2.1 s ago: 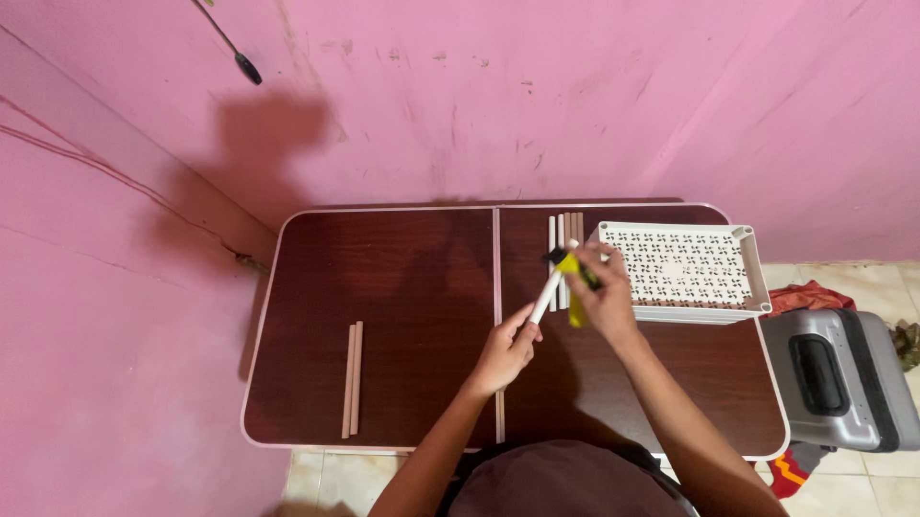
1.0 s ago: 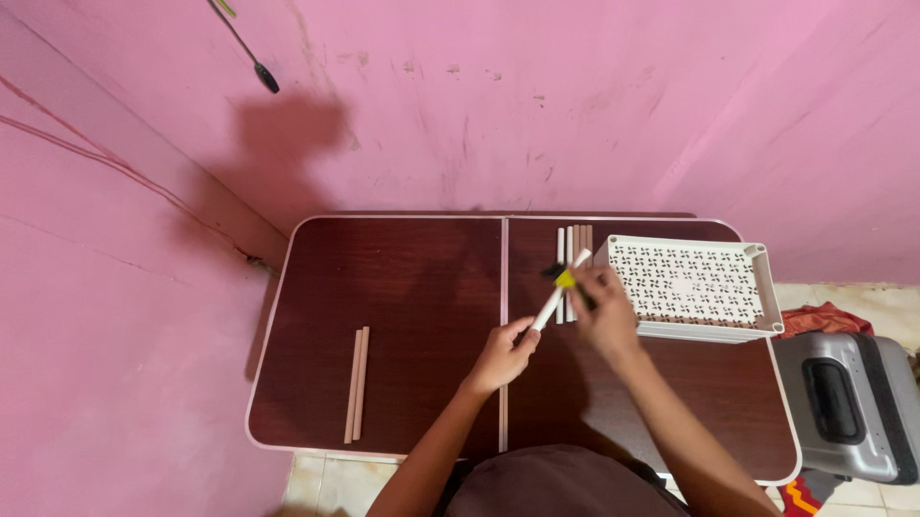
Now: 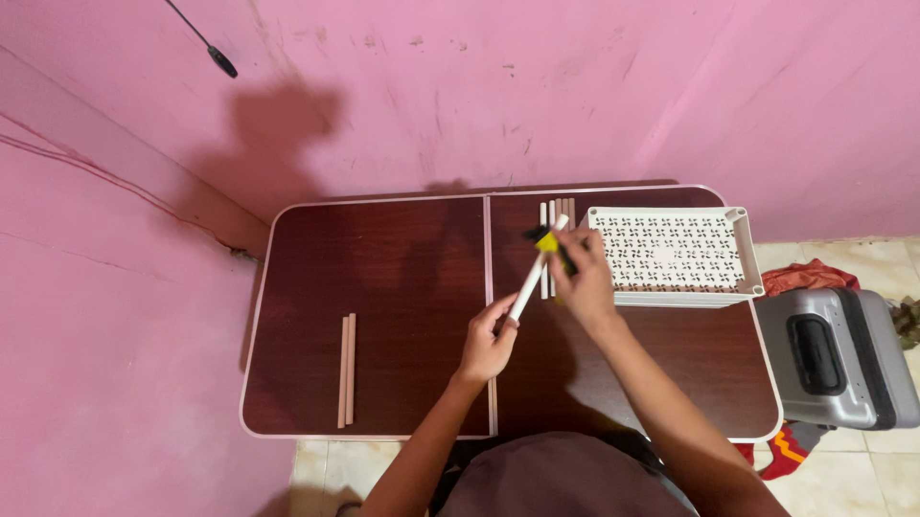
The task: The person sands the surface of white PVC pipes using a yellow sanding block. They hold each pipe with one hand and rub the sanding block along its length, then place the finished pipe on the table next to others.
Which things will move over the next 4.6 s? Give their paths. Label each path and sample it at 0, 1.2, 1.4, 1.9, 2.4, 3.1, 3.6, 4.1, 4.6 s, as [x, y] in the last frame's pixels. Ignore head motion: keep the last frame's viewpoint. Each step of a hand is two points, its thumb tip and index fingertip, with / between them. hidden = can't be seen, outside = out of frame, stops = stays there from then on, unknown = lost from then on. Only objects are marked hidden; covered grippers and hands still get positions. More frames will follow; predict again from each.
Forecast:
white PVC pipe: [535, 273] [531, 262] [531, 266] [536, 266] [537, 256] [536, 256] [538, 258] [540, 257] [534, 252]
yellow and black sanding block: [556, 258] [546, 265] [532, 301] [544, 290] [540, 288] [567, 243] [559, 259] [550, 281] [539, 287]
right hand: [551, 257]/[553, 232] [540, 260]/[540, 235] [524, 295]/[524, 271] [541, 283]/[538, 259] [536, 287]/[529, 263] [560, 240]/[555, 213] [551, 261]/[547, 233] [539, 282]/[536, 257] [529, 287]/[523, 266]

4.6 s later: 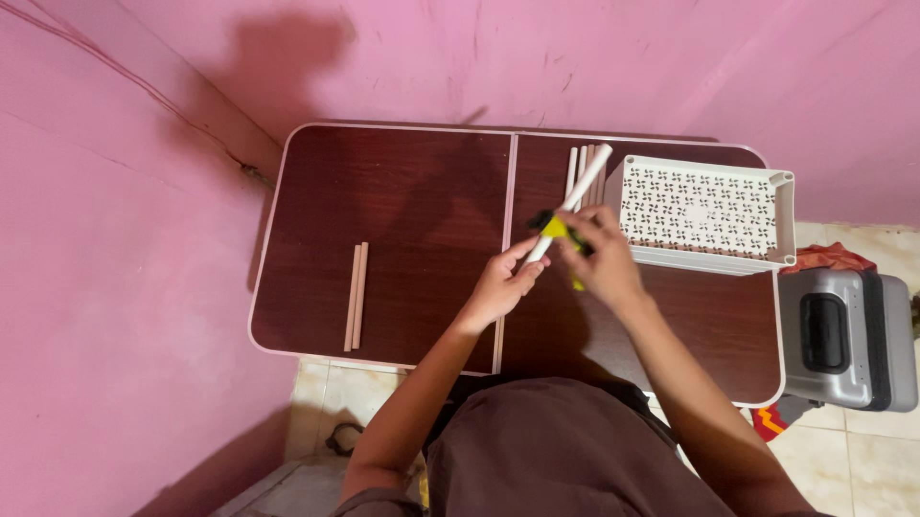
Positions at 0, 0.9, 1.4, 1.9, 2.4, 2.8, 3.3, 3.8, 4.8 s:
white PVC pipe: [566, 208] [573, 219] [581, 219] [575, 236] [582, 236] [531, 200] [570, 266] [572, 268] [559, 214]
yellow and black sanding block: [568, 246] [590, 230] [614, 209] [625, 216] [657, 234] [592, 301] [669, 303] [634, 243] [550, 251]
left hand: [542, 267]/[547, 233] [550, 274]/[552, 245] [543, 263]/[557, 240] [546, 275]/[554, 243] [541, 274]/[554, 250] [562, 246]/[562, 230] [515, 259]/[529, 253] [545, 304]/[552, 297] [527, 259]/[534, 243]
right hand: [557, 244]/[554, 221] [581, 228]/[582, 206] [610, 207]/[616, 180] [618, 211]/[624, 186] [662, 217]/[675, 201] [585, 289]/[577, 265] [658, 287]/[644, 276] [627, 226]/[627, 206] [543, 249]/[536, 225]

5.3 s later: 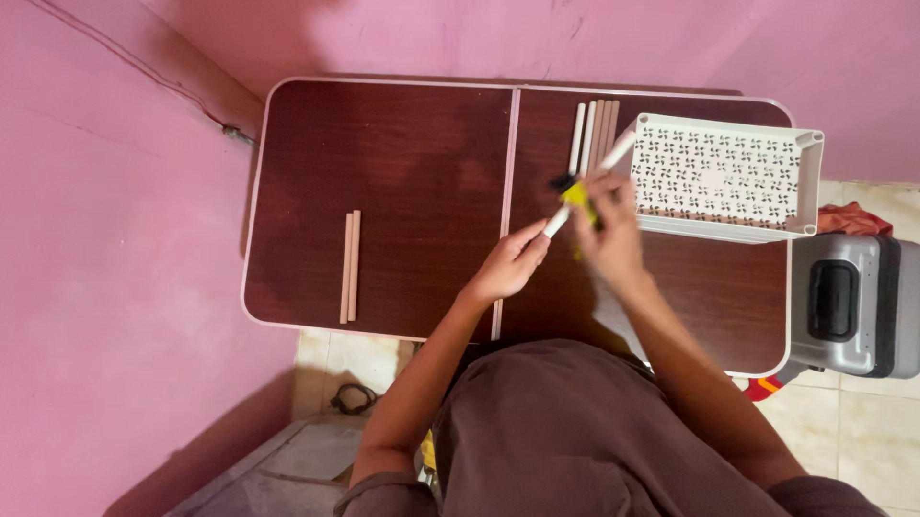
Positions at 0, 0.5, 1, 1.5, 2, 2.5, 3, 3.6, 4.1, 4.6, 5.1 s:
white PVC pipe: [588, 185] [577, 196] [590, 204] [592, 208] [587, 199] [605, 199] [615, 205] [607, 192] [593, 214] [603, 190] [621, 211]
yellow and black sanding block: [582, 211] [610, 184] [640, 180] [637, 189] [595, 225] [593, 247] [608, 238] [593, 237] [621, 211] [636, 180] [682, 167]
left hand: [547, 237]/[555, 217] [542, 242]/[548, 221] [549, 251]/[556, 228] [553, 257]/[560, 232] [549, 254]/[558, 226] [559, 251]/[572, 228] [566, 253]/[580, 231] [564, 248]/[572, 219] [563, 265]/[566, 230] [561, 256]/[571, 220] [584, 274]/[596, 240]
right hand: [575, 207]/[575, 182] [605, 177]/[609, 154] [637, 175]/[648, 142] [627, 185]/[631, 160] [585, 221]/[585, 197] [583, 242]/[588, 210] [602, 234]/[613, 203] [586, 230]/[588, 205] [616, 201]/[610, 185] [627, 185]/[633, 157] [676, 161]/[688, 131]

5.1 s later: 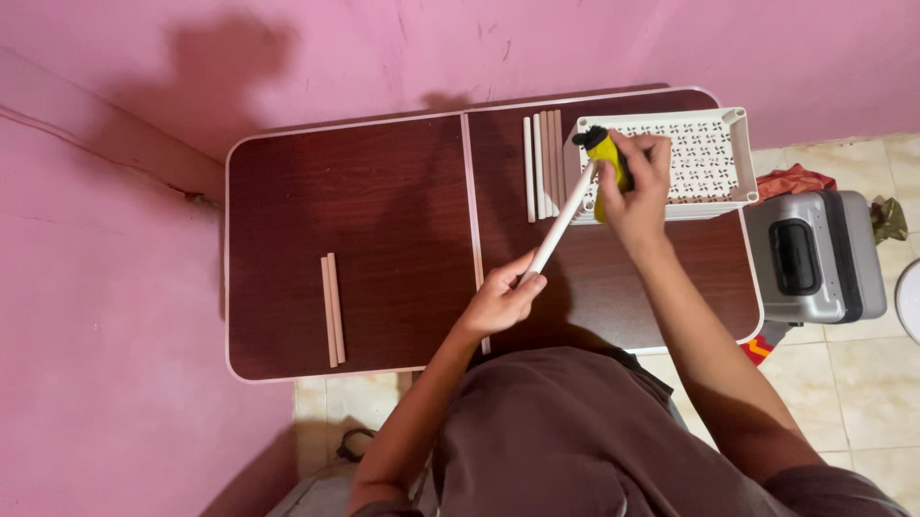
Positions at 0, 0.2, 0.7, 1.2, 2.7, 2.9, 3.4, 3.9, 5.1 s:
white PVC pipe: [565, 217] [544, 195] [542, 206] [545, 215] [546, 193] [547, 200] [534, 189] [533, 190] [531, 200]
yellow and black sanding block: [608, 169] [541, 243] [561, 209] [576, 185] [561, 216] [585, 167] [566, 178] [573, 175] [578, 165]
left hand: [542, 281]/[548, 247] [522, 264]/[530, 234] [525, 266]/[528, 230] [530, 260]/[545, 234] [525, 257]/[523, 225] [529, 261]/[526, 229] [515, 247]/[511, 215] [517, 249]/[516, 217] [523, 258]/[515, 223]
right hand: [602, 164]/[606, 137] [539, 239]/[533, 216] [557, 209]/[554, 181] [569, 182]/[566, 157] [552, 210]/[543, 194] [578, 166]/[576, 142] [558, 170]/[557, 143] [567, 162]/[562, 138] [572, 153]/[570, 131]

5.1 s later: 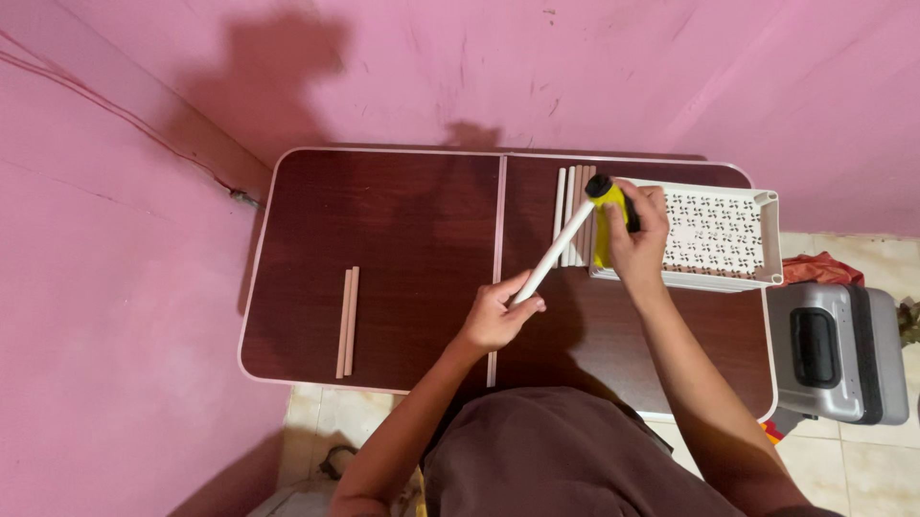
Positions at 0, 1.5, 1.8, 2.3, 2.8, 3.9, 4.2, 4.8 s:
white PVC pipe: [559, 244] [575, 289] [554, 308] [553, 284] [540, 300] [549, 365] [546, 368] [517, 378]
yellow and black sanding block: [609, 218] [578, 327] [591, 284] [566, 284] [552, 307] [572, 372] [550, 402] [532, 392]
left hand: [543, 299]/[540, 264] [554, 352]/[554, 309] [539, 347]/[540, 306] [538, 324]/[537, 303] [516, 340]/[521, 318] [529, 403]/[526, 381] [528, 405]/[526, 387] [501, 414]/[501, 392]
right hand: [605, 206]/[606, 186] [572, 318]/[571, 291] [589, 279]/[589, 261] [565, 284]/[570, 264] [548, 305]/[552, 286] [570, 363]/[576, 346] [544, 396]/[545, 378] [526, 385]/[528, 368]

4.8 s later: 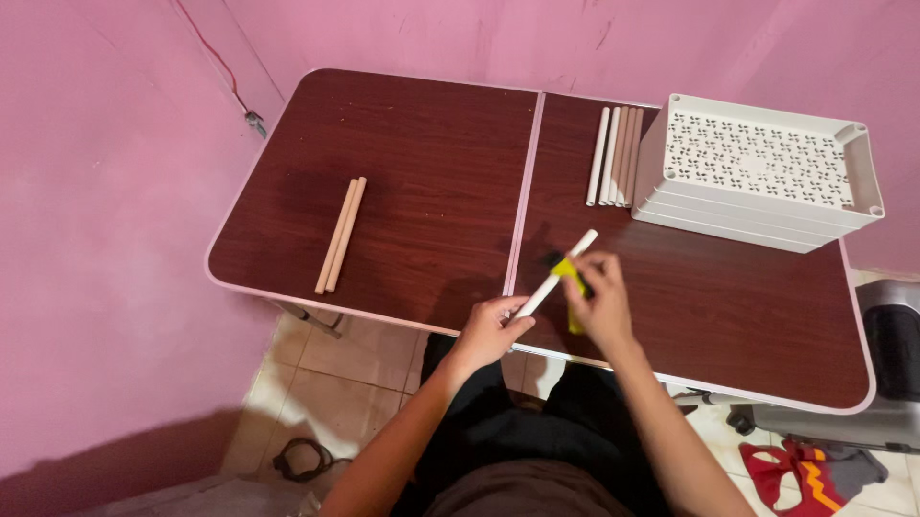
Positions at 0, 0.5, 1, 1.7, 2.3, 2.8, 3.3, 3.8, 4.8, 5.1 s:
white PVC pipe: [553, 277] [581, 280] [586, 259] [579, 262] [579, 264] [577, 261] [572, 257] [595, 253] [623, 224] [628, 240]
yellow and black sanding block: [572, 290] [585, 306] [572, 286] [569, 284] [581, 286] [587, 277] [573, 276] [614, 258] [630, 245] [663, 239]
left hand: [531, 322]/[531, 300] [555, 307]/[553, 293] [558, 284]/[550, 284] [552, 287]/[548, 282] [551, 290]/[548, 286] [551, 287]/[546, 287] [546, 285]/[543, 284] [560, 291]/[565, 281] [577, 283]/[587, 263] [575, 299]/[588, 281]
right hand: [566, 281]/[569, 258] [575, 294]/[573, 277] [561, 278]/[562, 261] [561, 281]/[562, 262] [573, 281]/[572, 260] [577, 273]/[579, 250] [567, 275]/[566, 254] [609, 258]/[616, 230] [629, 247]/[640, 217] [660, 231]/[672, 204]

